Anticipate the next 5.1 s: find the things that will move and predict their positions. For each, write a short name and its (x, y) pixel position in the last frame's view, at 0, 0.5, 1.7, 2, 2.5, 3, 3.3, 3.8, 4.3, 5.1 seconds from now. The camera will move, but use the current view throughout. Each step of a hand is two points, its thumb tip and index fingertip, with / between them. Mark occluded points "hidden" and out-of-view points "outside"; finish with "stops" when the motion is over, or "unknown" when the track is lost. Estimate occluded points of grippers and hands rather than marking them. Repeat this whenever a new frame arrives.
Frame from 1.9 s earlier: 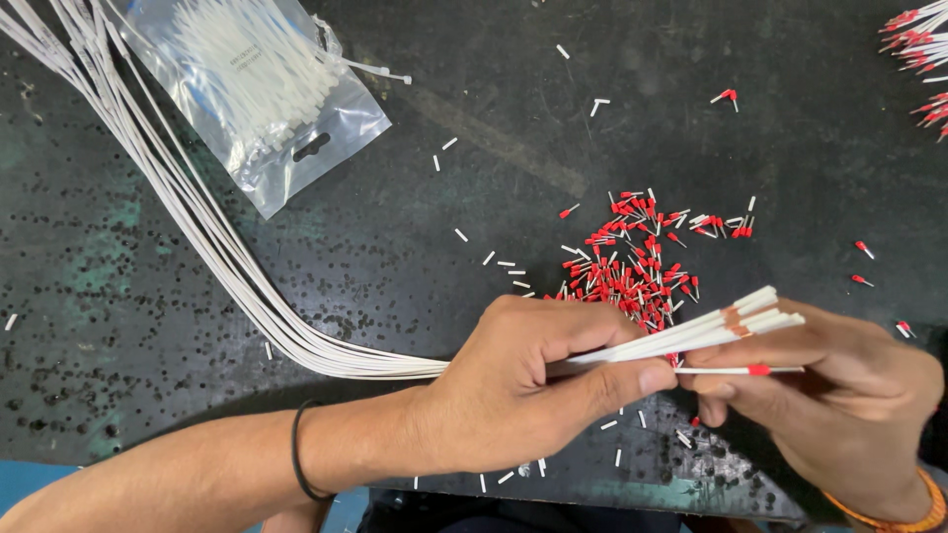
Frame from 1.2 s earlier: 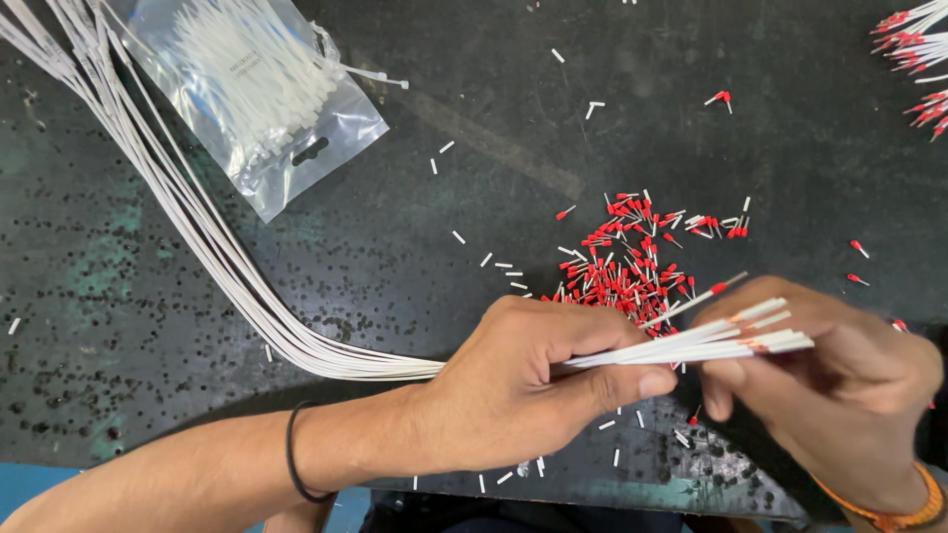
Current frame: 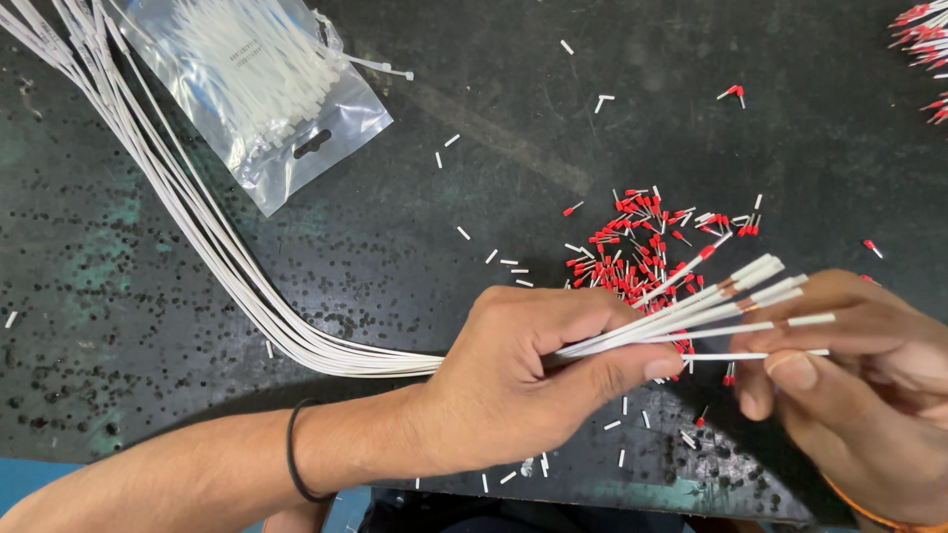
red wire ferrule: (709, 250) (692, 278) (703, 238) (703, 238) (699, 231) (702, 235) stops
red wire ferrule: hidden hidden hidden hidden (822, 277) (821, 312) (820, 335) (815, 348) (789, 343) (765, 348)
right hand: (786, 363)/(766, 346) (762, 354)/(744, 330) (731, 312)/(713, 294) (764, 296)/(748, 276) (854, 304)/(844, 277) (880, 310)/(836, 317) (878, 327)/(831, 331) (865, 350)/(818, 337) (799, 344)/(790, 337) (753, 394)/(755, 333)

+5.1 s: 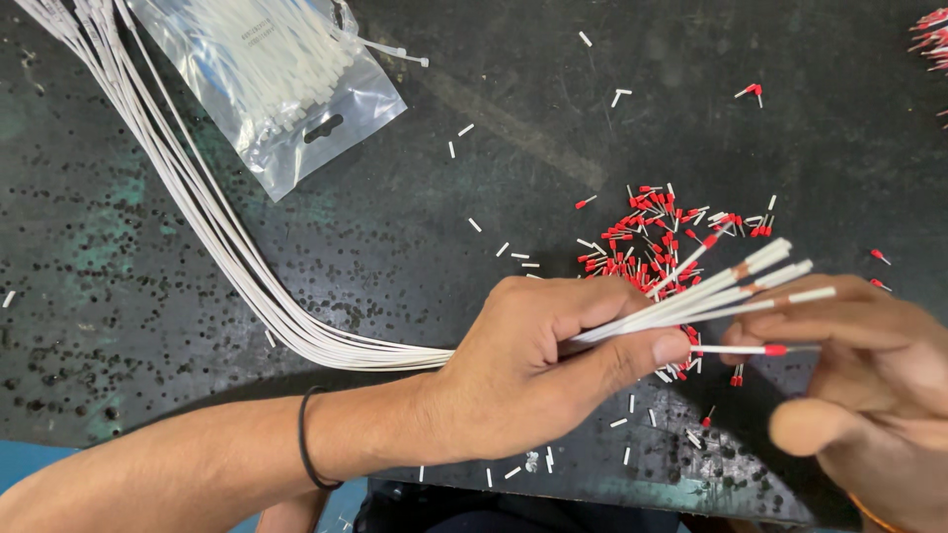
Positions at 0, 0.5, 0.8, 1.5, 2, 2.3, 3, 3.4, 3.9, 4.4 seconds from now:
bundle of white wires: (318, 342) (319, 342) (320, 342) (318, 343) (318, 344) (318, 345) (336, 341) (350, 336) (317, 342) (318, 343)
red wire ferrule: (713, 240) (733, 226) (748, 293) hidden hidden hidden hidden hidden hidden hidden
red wire ferrule: (778, 349) (795, 340) (775, 317) hidden hidden hidden hidden hidden hidden hidden
left hand: (669, 351)/(646, 361) (662, 364)/(655, 357) (690, 413)/(662, 408) (675, 357)/(675, 352) (672, 355)/(672, 349) (674, 359)/(676, 350) (700, 387)/(710, 385) (704, 383)/(728, 389) (680, 323)/(676, 311) (702, 352)/(690, 330)
right hand: (759, 396)/(763, 335) (751, 362)/(746, 347) (731, 336)/(733, 322) (807, 333)/(785, 328) (806, 346)/(785, 343) (808, 347)/(788, 345) (879, 357)/(862, 369) (865, 342)/(879, 347) (798, 249)/(797, 225) (730, 240)/(718, 221)

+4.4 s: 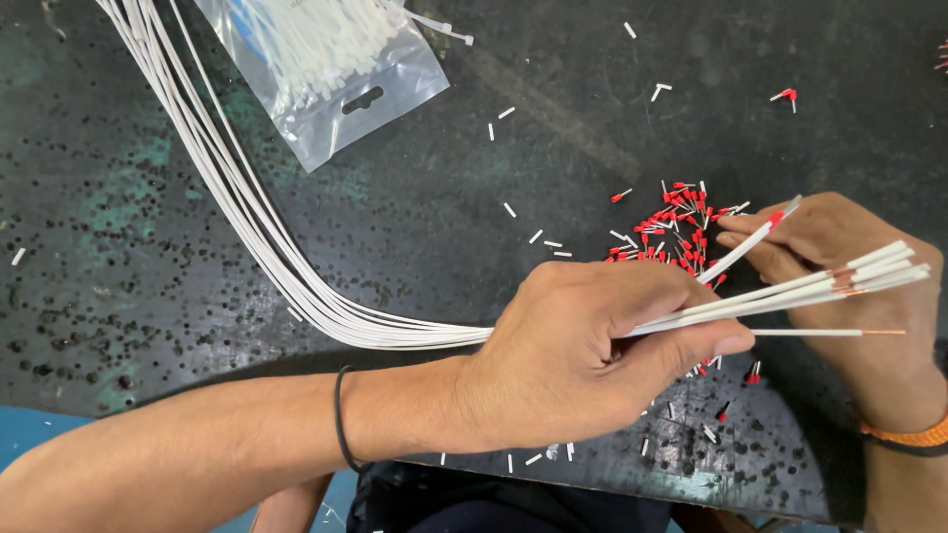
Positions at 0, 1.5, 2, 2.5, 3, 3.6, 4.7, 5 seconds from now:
bundle of white wires: (341, 321) (333, 310) (317, 300) (330, 316) (337, 318) (341, 319) (336, 319) (327, 322)
red wire ferrule: hidden hidden hidden (838, 309) (827, 320) (821, 348) (773, 350) (768, 354)
left hand: (734, 349)/(719, 327) (688, 325)/(663, 326) (700, 317)/(683, 315) (686, 333)/(681, 328) (687, 351)/(665, 351) (689, 355)/(682, 356) (691, 346)/(671, 343) (696, 368)/(674, 363)
right hand: (748, 243)/(738, 224) (730, 267)/(742, 250) (822, 258)/(809, 240) (850, 322)/(844, 311) (869, 330)/(842, 324) (869, 341)/(822, 342) (783, 357)/(786, 342) (782, 353)/(791, 333)

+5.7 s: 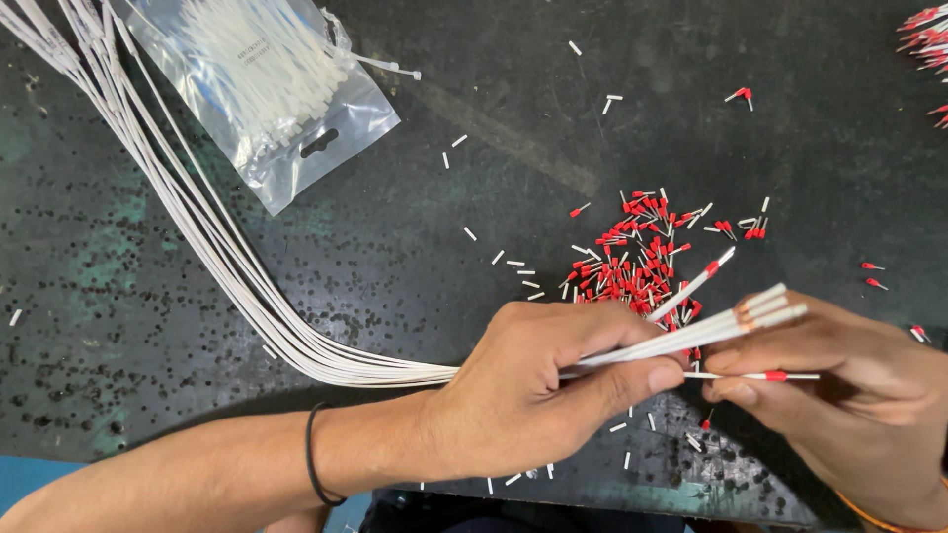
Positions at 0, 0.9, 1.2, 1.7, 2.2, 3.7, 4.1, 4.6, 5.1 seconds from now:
red wire ferrule: hidden hidden hidden hidden hidden (813, 303) (821, 350) (828, 364) (825, 367)
left hand: (666, 374)/(666, 368) (679, 401)/(667, 391) (669, 375)/(664, 368) (668, 394)/(664, 385) (664, 362)/(664, 355) (665, 368)/(665, 360) (669, 378)/(661, 365) (669, 384)/(666, 369) (669, 385)/(664, 372)
right hand: (730, 383)/(726, 356) (756, 389)/(754, 353) (778, 370)/(762, 356) (767, 349)/(768, 320) (784, 311)/(761, 287) (839, 332)/(831, 297) (870, 354)/(841, 330) (877, 355)/(819, 352) (874, 360)/(813, 360)

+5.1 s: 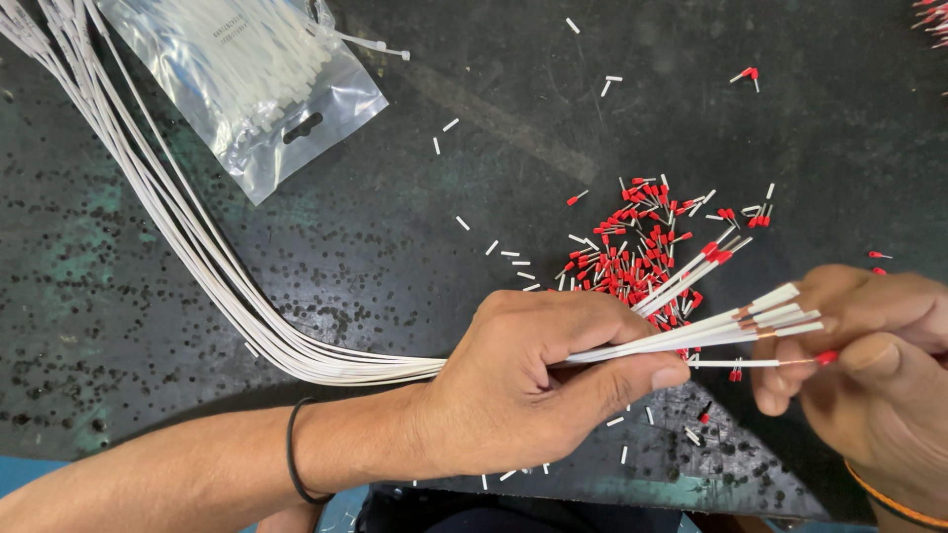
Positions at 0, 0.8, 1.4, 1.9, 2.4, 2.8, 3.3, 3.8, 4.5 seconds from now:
red wire ferrule: (828, 358) (767, 361) (770, 356) (776, 329) (745, 307) (724, 271) hidden hidden hidden
left hand: (668, 379)/(663, 366) (666, 370)/(650, 360) (668, 364)/(666, 359) (679, 408)/(668, 401) (681, 402)/(676, 389) (666, 374)/(670, 358) (662, 389)/(668, 369) (667, 365)/(668, 354) (675, 370)/(665, 354)
right hand: (878, 352)/(816, 351) (774, 360)/(771, 345) (739, 384)/(736, 342) (729, 351)/(735, 340) (769, 398)/(763, 360) (768, 366)/(756, 345) (773, 334)/(758, 312) (743, 305)/(715, 268) (731, 291)/(718, 270)

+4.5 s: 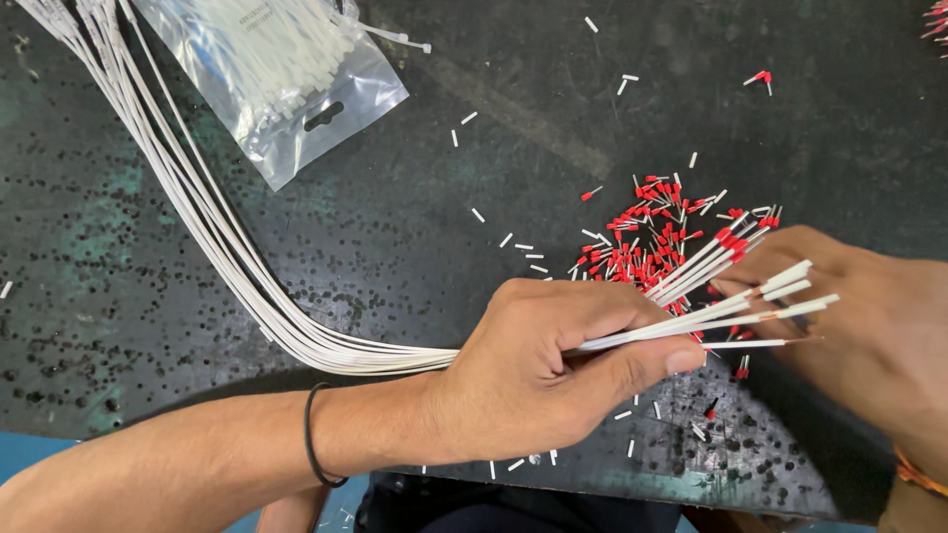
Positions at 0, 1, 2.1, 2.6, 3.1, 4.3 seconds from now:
red wire ferrule: hidden hidden hidden (822, 369) (812, 378) (779, 378)
left hand: (686, 365)/(675, 349) (682, 362)/(672, 351) (677, 383)/(669, 377) (679, 383)/(676, 371) (679, 380)/(675, 367) (685, 382)/(683, 371)
right hand: (737, 292)/(724, 272) (814, 280)/(819, 269) (855, 338)/(800, 344) (871, 365)/(812, 362) (834, 388)/(823, 362) (733, 377)/(727, 355)

